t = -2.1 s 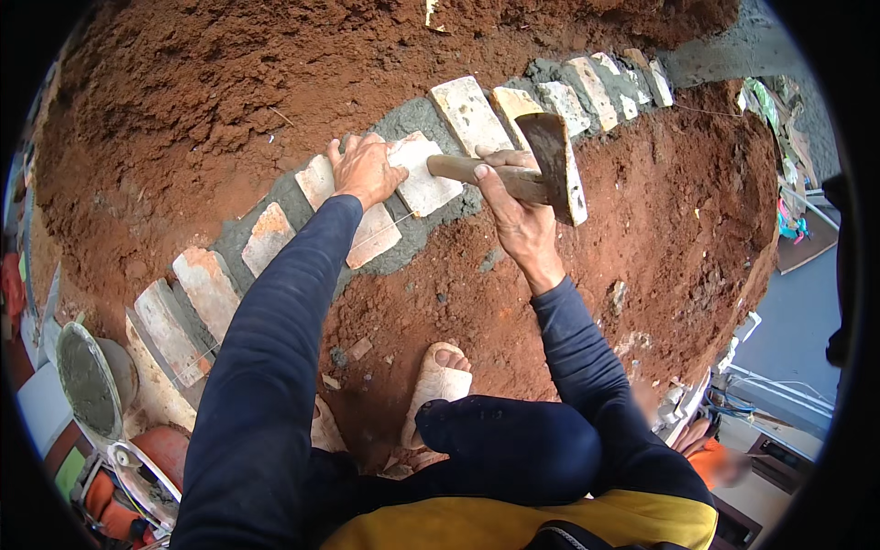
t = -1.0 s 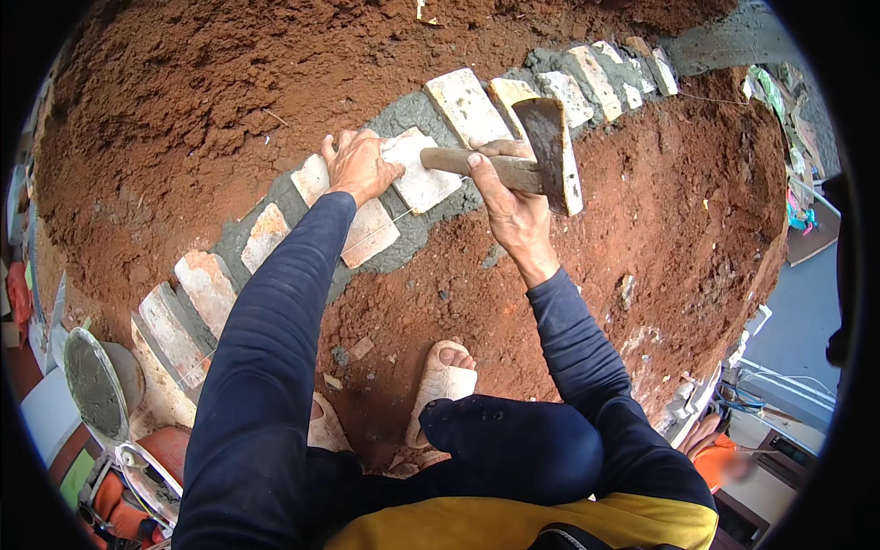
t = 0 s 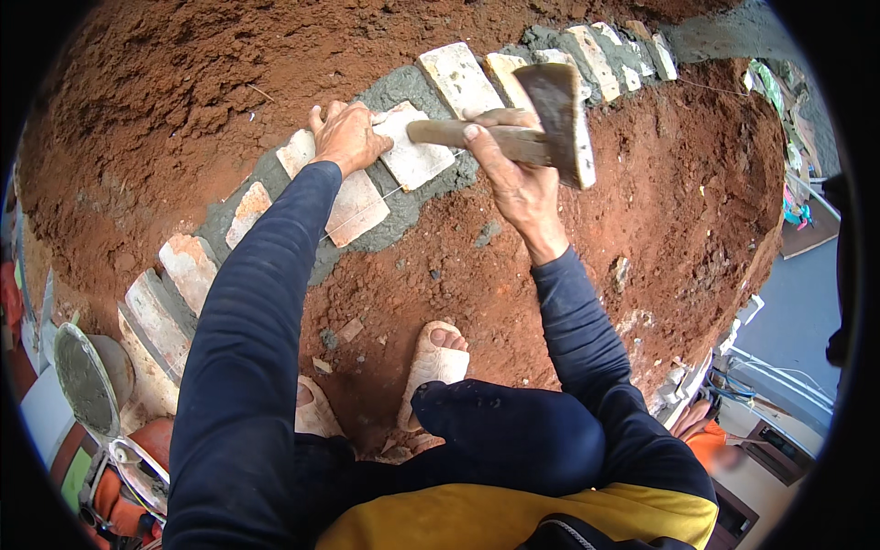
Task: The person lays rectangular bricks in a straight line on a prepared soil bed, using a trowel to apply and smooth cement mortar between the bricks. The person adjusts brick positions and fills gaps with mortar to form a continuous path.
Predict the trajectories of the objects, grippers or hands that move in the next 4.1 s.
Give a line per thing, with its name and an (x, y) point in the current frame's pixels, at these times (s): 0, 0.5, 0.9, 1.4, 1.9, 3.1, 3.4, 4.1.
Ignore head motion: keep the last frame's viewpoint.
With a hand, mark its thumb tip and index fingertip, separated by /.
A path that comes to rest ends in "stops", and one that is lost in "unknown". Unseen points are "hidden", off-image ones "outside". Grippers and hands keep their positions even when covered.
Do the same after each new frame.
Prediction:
hatchet with wooden handle: (528, 140) (536, 144) (537, 158) (521, 149) (503, 129) (535, 153) (481, 130) (510, 295)
left hand: (389, 146)/(372, 120) (405, 145)/(376, 119) (402, 145)/(376, 112) (384, 149)/(369, 120) (384, 145)/(376, 121) (402, 150)/(379, 116) (388, 148)/(369, 116) (201, 257)/(182, 225)
right hand: (473, 136)/(478, 124) (483, 136)/(488, 124) (485, 147)/(490, 139) (471, 151)/(476, 140) (450, 130)/(452, 119) (479, 145)/(484, 143) (450, 147)/(464, 130) (504, 303)/(521, 292)

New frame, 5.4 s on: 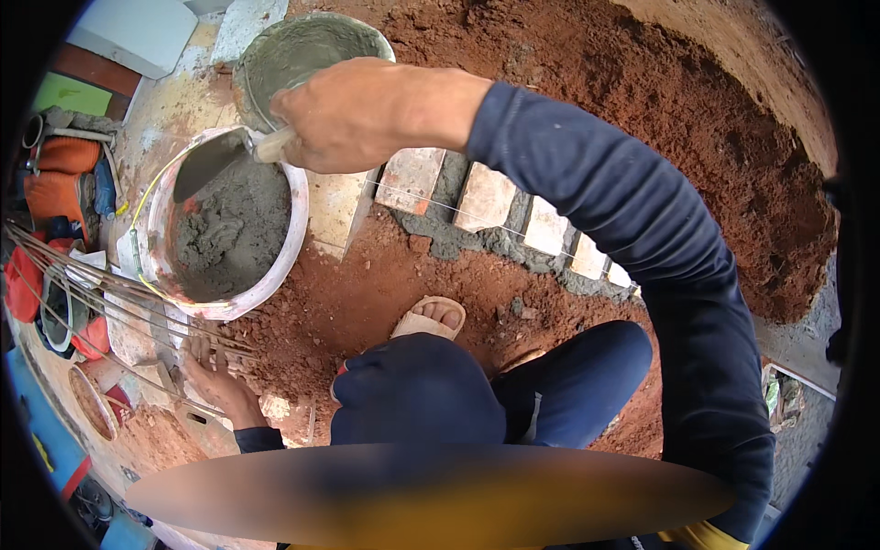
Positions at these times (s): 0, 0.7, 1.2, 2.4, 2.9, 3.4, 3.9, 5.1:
masonry trowel: (227, 157) (555, 164) (575, 140) (276, 135) hidden hidden hidden hidden
flat gray-white brick piece: (721, 327) (721, 327) (721, 327) (721, 327) (721, 327) (721, 327) (721, 327) (742, 346)
left hand: (190, 351)/(195, 337) (439, 242)/(442, 216) (419, 256)/(415, 239) (269, 347)/(302, 301) (543, 386)/(572, 313) (668, 376)/(662, 350) (709, 339)/(701, 332) (747, 356)/(739, 331)
right hand: (295, 154)/(303, 125) (576, 217)/(563, 225) (587, 191)/(574, 204) (240, 208)/(246, 187) (470, 82)/(477, 51) (580, 511)/(571, 512) (693, 484)/(682, 489) (733, 362)/(737, 343)

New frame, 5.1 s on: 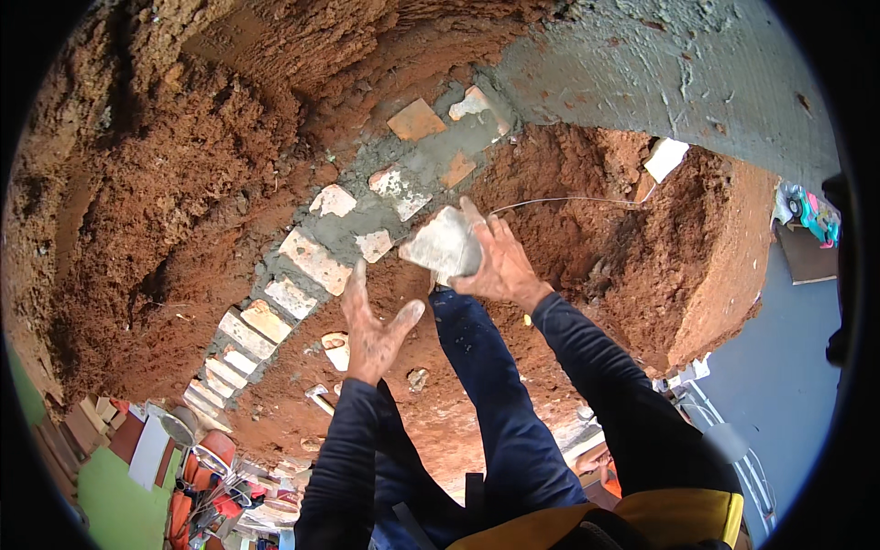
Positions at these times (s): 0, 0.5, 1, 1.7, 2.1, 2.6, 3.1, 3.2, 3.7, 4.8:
flat gray-white brick piece: (441, 245) (414, 329) (291, 338) (319, 489) (337, 449) (292, 474) (344, 326) (364, 266) (353, 169) (350, 161)
block spool wound with white string: (665, 159) (665, 159) (665, 159) (664, 159) (648, 444) hidden hidden hidden (654, 500) (373, 412)
left hand: (419, 310)/(366, 271) (363, 341)/(383, 313) (250, 346)/(256, 314) (325, 493)/(310, 488) (357, 456)/(342, 456) (308, 474)/(297, 463) (338, 336)/(325, 304) (353, 278)/(345, 251) (388, 369)/(373, 356) (392, 393)/(401, 380)
right hand: (459, 281)/(469, 203) (481, 287)/(452, 299) (611, 274)/(604, 275) (662, 150)/(666, 142) (661, 428)/(652, 420) (613, 447)/(617, 431) (607, 471)/(613, 457) (610, 470)/(616, 458) (641, 483)/(649, 464) (385, 152)/(381, 129)

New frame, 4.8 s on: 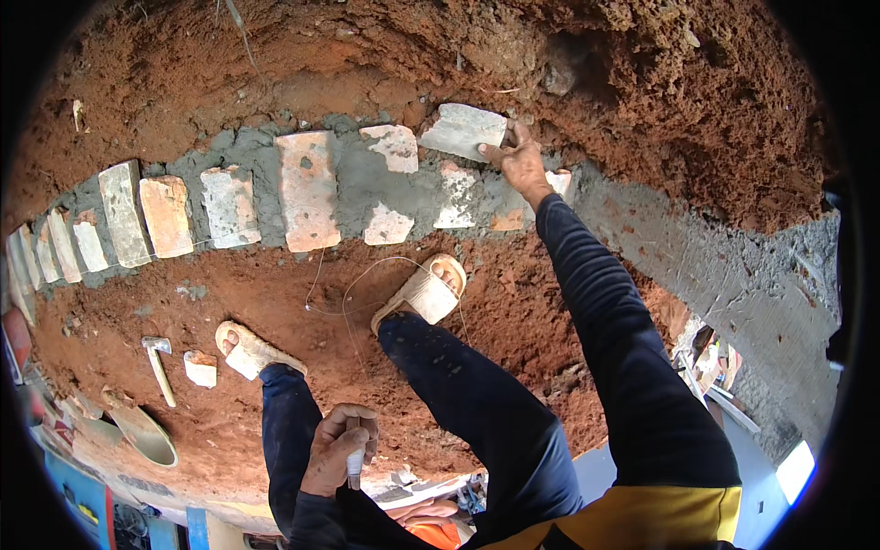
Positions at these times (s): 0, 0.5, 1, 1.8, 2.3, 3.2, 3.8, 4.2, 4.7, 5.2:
flat gray-white brick piece: (465, 132) (462, 132) (465, 132) (490, 463) (490, 463) hidden hidden hidden hidden hidden
block spool wound with white string: (356, 459) (357, 458) (384, 479) hidden hidden hidden hidden hidden hidden hidden
right hand: (481, 153)/(494, 132) (486, 131)/(499, 133) (475, 138)/(501, 135) unknown

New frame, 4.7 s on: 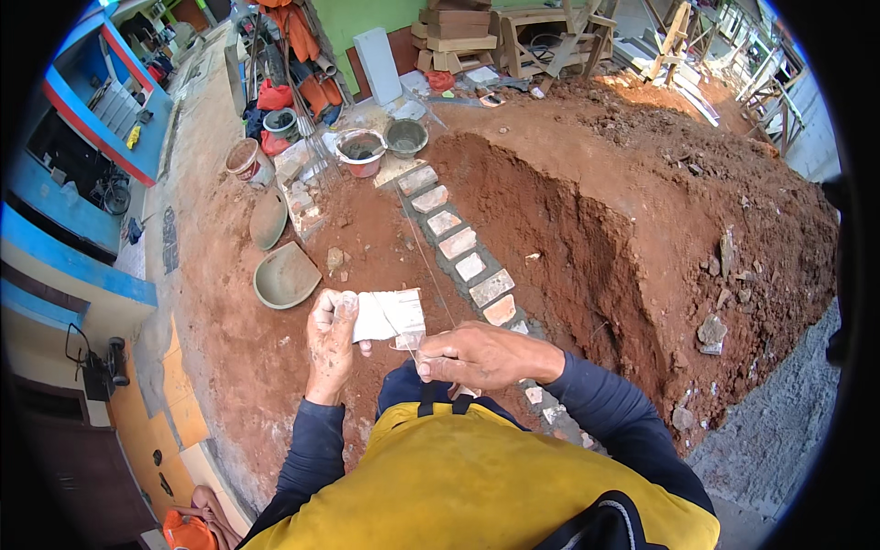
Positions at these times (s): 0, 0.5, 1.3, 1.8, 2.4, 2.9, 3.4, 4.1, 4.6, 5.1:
block spool wound with white string: (388, 315) (156, 154) (178, 93) (118, 132) (183, 124) (181, 122) (245, 115) (360, 111) stops
left hand: (348, 301)/(356, 314) (154, 120)/(175, 126) (183, 98)/(187, 97) (125, 136)/(128, 128) (177, 125)/(184, 122) (174, 124)/(181, 122) (233, 120)/(240, 119) (355, 117)/(362, 120) stops
right hand: (432, 356)/(442, 359) (302, 77)/(327, 80) (454, 15)/(439, 24) (402, 9)/(400, 23) (307, 9)/(309, 10) outside/(305, 0) (344, 33)/(352, 36) (357, 104)/(360, 103) stops

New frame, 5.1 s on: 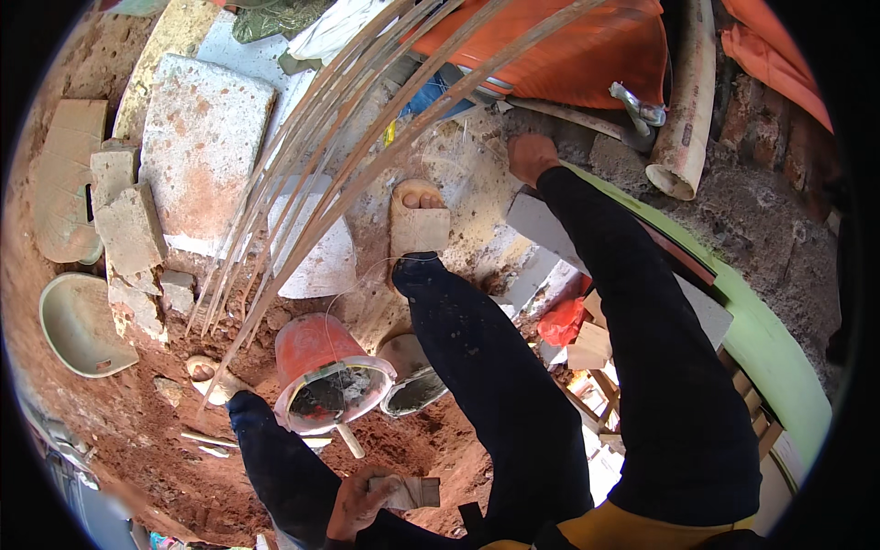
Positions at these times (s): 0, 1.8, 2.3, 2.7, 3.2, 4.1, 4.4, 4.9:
block spool wound with white string: (410, 492) hidden hidden hidden hidden outside outside hidden

